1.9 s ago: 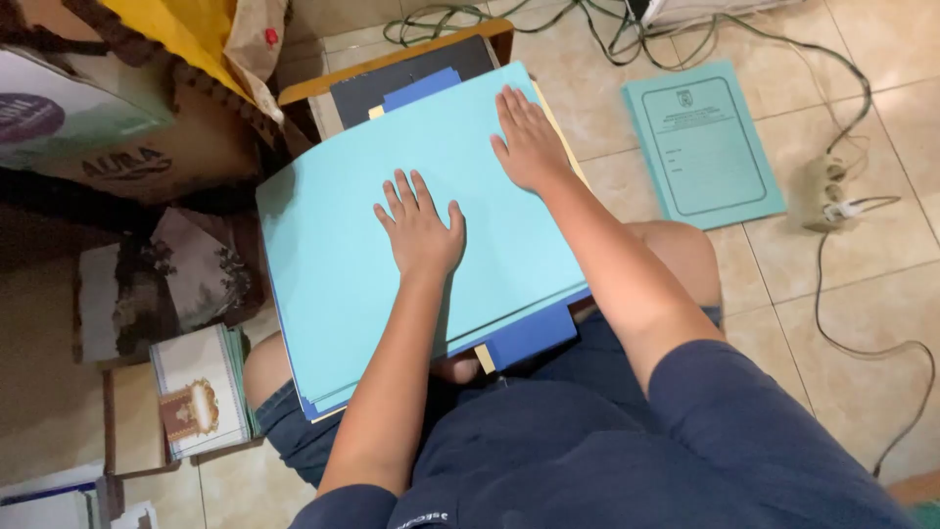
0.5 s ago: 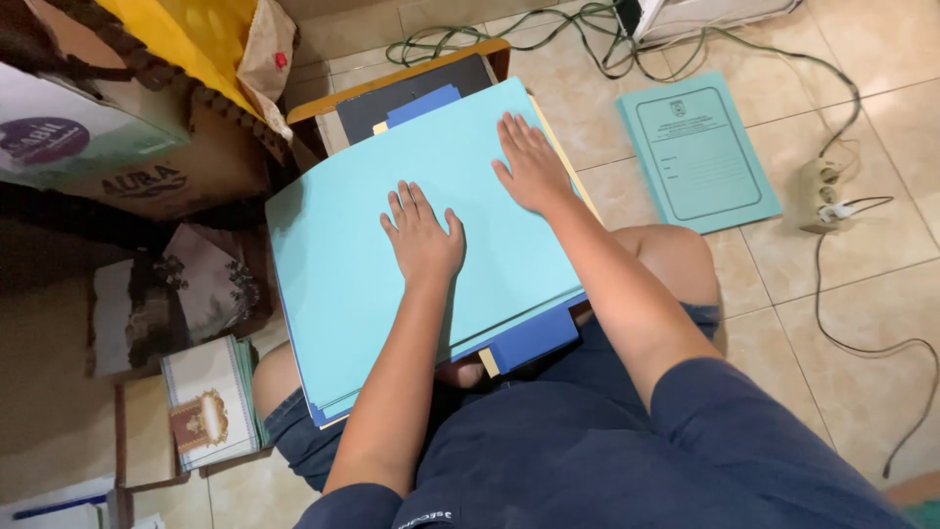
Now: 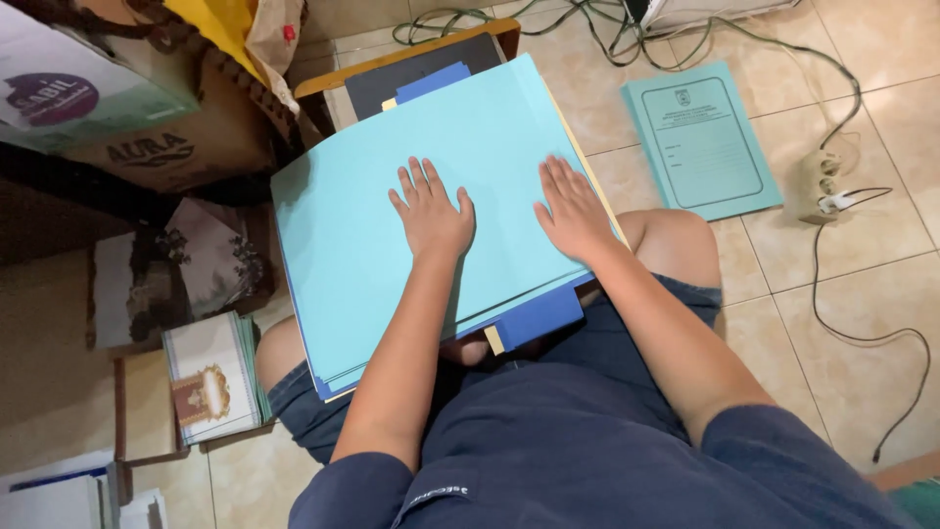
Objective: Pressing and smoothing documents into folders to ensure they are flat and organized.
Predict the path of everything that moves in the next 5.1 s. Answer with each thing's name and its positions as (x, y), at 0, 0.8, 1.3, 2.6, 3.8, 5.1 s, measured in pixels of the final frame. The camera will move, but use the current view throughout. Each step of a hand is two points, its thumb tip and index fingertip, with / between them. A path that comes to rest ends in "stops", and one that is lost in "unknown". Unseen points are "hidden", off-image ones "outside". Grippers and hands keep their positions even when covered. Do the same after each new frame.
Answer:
left hand: (459, 191)/(425, 166) (464, 194)/(430, 169) (477, 241)/(442, 207) (438, 134)/(402, 116) (441, 160)/(414, 134) (430, 202)/(409, 175)
right hand: (536, 204)/(543, 167) (515, 178)/(533, 142) (509, 181)/(529, 146) (506, 179)/(531, 141) (501, 177)/(526, 141) (500, 176)/(521, 139)

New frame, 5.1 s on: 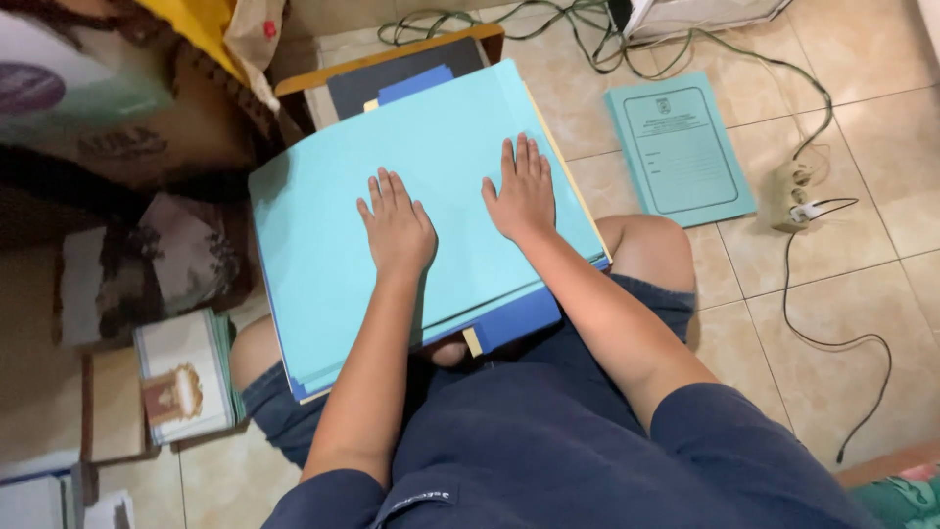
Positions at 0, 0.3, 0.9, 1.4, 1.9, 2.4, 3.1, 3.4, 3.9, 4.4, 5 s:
left hand: (416, 206)/(394, 178) (386, 202)/(376, 175) (412, 222)/(402, 192) (424, 185)/(400, 156) (411, 171)/(389, 145) (434, 208)/(415, 177) (420, 170)/(403, 137) stops
right hand: (487, 181)/(508, 144) (428, 280)/(418, 234) (468, 128)/(494, 92) (499, 165)/(520, 130) (497, 168)/(517, 134) (499, 169)/(520, 132) (562, 157)/(555, 140) (667, 192)/(676, 190) (662, 210)/(668, 209) (663, 208)/(661, 211) (670, 202)/(672, 203)

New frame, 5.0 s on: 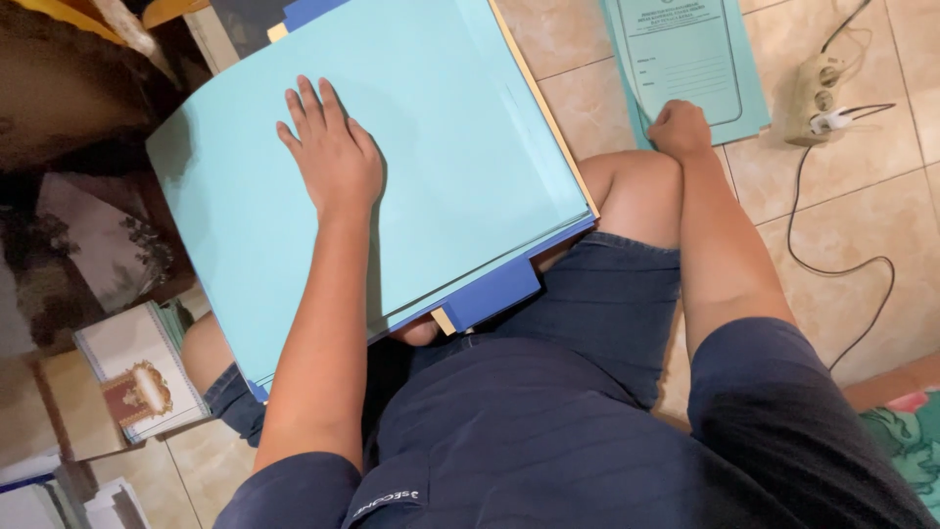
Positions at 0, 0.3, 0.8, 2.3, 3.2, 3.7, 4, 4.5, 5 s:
teal printed folder: (681, 59) (666, 35) (484, 187) (419, 147) (433, 143) (410, 143) (368, 180) (347, 187) (357, 188)
left hand: (349, 125)/(321, 83) (349, 127)/(321, 86) (345, 123)/(326, 86) (379, 159)/(342, 121) (389, 163)/(349, 124) (358, 160)/(347, 124) (307, 162)/(289, 112) (222, 204)/(203, 170) (350, 133)/(325, 97)
right hand: (661, 128)/(663, 129) (706, 55)/(707, 47) (479, 255)/(489, 228) (546, 148)/(540, 119) (528, 163)/(533, 127) (431, 127)/(404, 88) (370, 225)/(350, 173) (387, 177)/(361, 160) (397, 162)/(379, 126)

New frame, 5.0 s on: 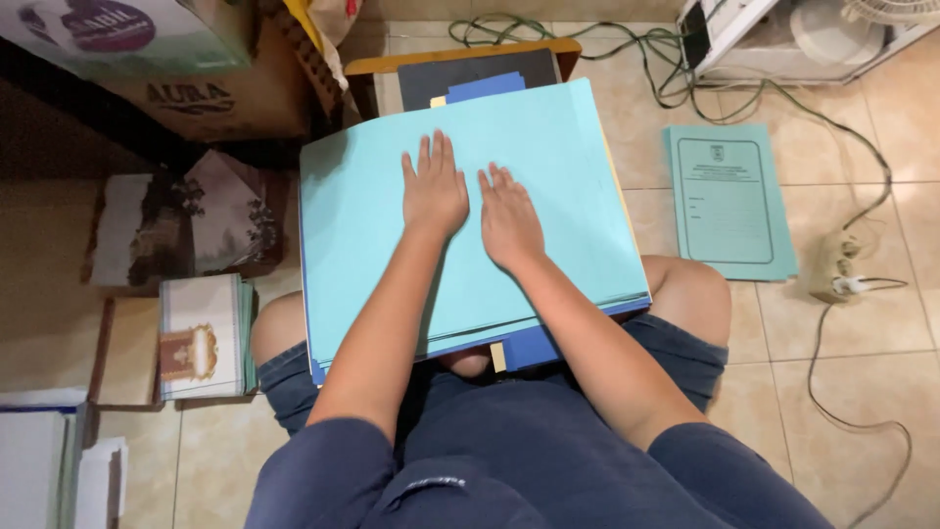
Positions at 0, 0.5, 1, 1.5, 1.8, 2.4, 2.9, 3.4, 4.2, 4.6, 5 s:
left hand: (457, 172)/(445, 142) (465, 200)/(453, 167) (463, 188)/(447, 158) (459, 183)/(445, 152) (458, 180)/(446, 151) (474, 185)/(450, 154) (497, 191)/(461, 156) (490, 193)/(454, 150) (486, 188)/(454, 153) (479, 184)/(449, 152) (421, 166)/(415, 137)
right hand: (490, 204)/(482, 173) (482, 178)/(489, 143) (482, 184)/(488, 149) (567, 232)/(589, 197) (575, 247)/(610, 209) (613, 229)/(604, 202) (551, 197)/(570, 165) (526, 88)/(543, 62) (536, 120)/(550, 85) (542, 144)/(557, 108) (441, 263)/(442, 219)

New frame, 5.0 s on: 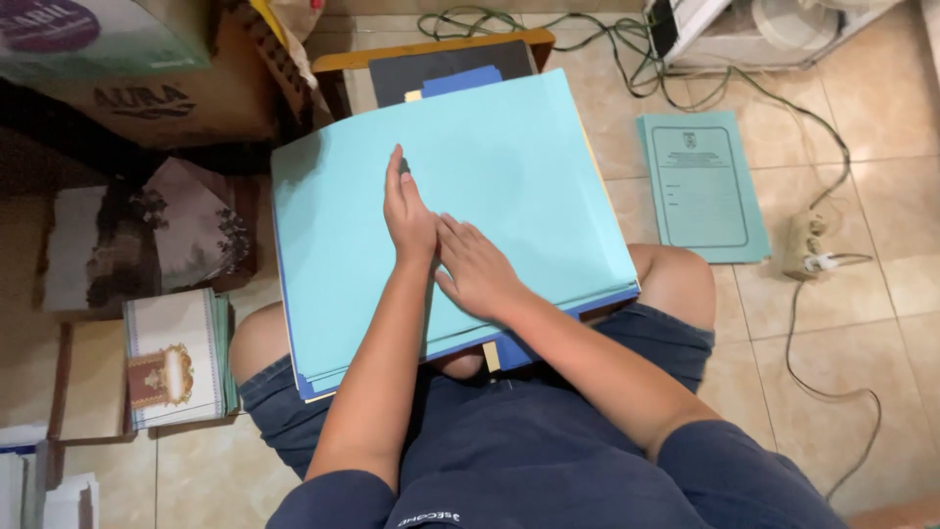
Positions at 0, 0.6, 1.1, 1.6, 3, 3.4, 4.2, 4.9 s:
left hand: (406, 178)/(398, 149) (435, 186)/(429, 164) (469, 226)/(455, 193) (447, 175)/(425, 143) (466, 232)/(454, 198) (446, 135)/(428, 108) (448, 131)/(427, 105) (469, 218)/(454, 185)
right hand: (433, 276)/(431, 230) (539, 172)/(558, 137) (537, 170)/(553, 137) (540, 169)/(555, 136) (530, 170)/(551, 134) stops

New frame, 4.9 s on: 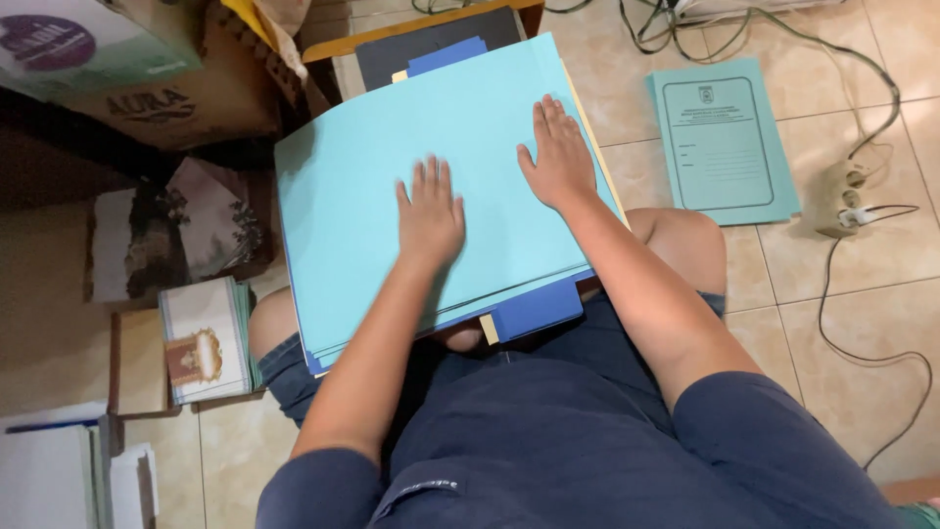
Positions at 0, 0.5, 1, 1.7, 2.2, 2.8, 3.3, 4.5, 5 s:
teal printed folder: (445, 193) (445, 193) (445, 193) (445, 193) (445, 193) (427, 177) (426, 82) (427, 73) (422, 79)
stack of open teal and blue folders: (446, 203) (446, 203) (446, 203) (446, 203) (430, 206) (430, 185) (429, 91) (430, 82) (424, 90)
low wooden table: (423, 25) (423, 25) (423, 25) (423, 25) (423, 25) (405, 17) hidden outside outside
left hand: (460, 200)/(443, 166) (428, 121)/(399, 89) (425, 122)/(397, 90) (429, 126)/(400, 97) (469, 340)/(484, 263) (416, 279)/(429, 249) (387, 207)/(404, 162) (387, 178)/(396, 129) (388, 216)/(402, 212)
right hand: (521, 145)/(540, 107) (501, 100)/(521, 53) (535, 183)/(550, 142) (511, 102)/(526, 60) (535, 169)/(581, 129) (531, 149)/(563, 136) (518, 79)/(568, 74) (508, 53)/(560, 45) (522, 65)/(587, 22)

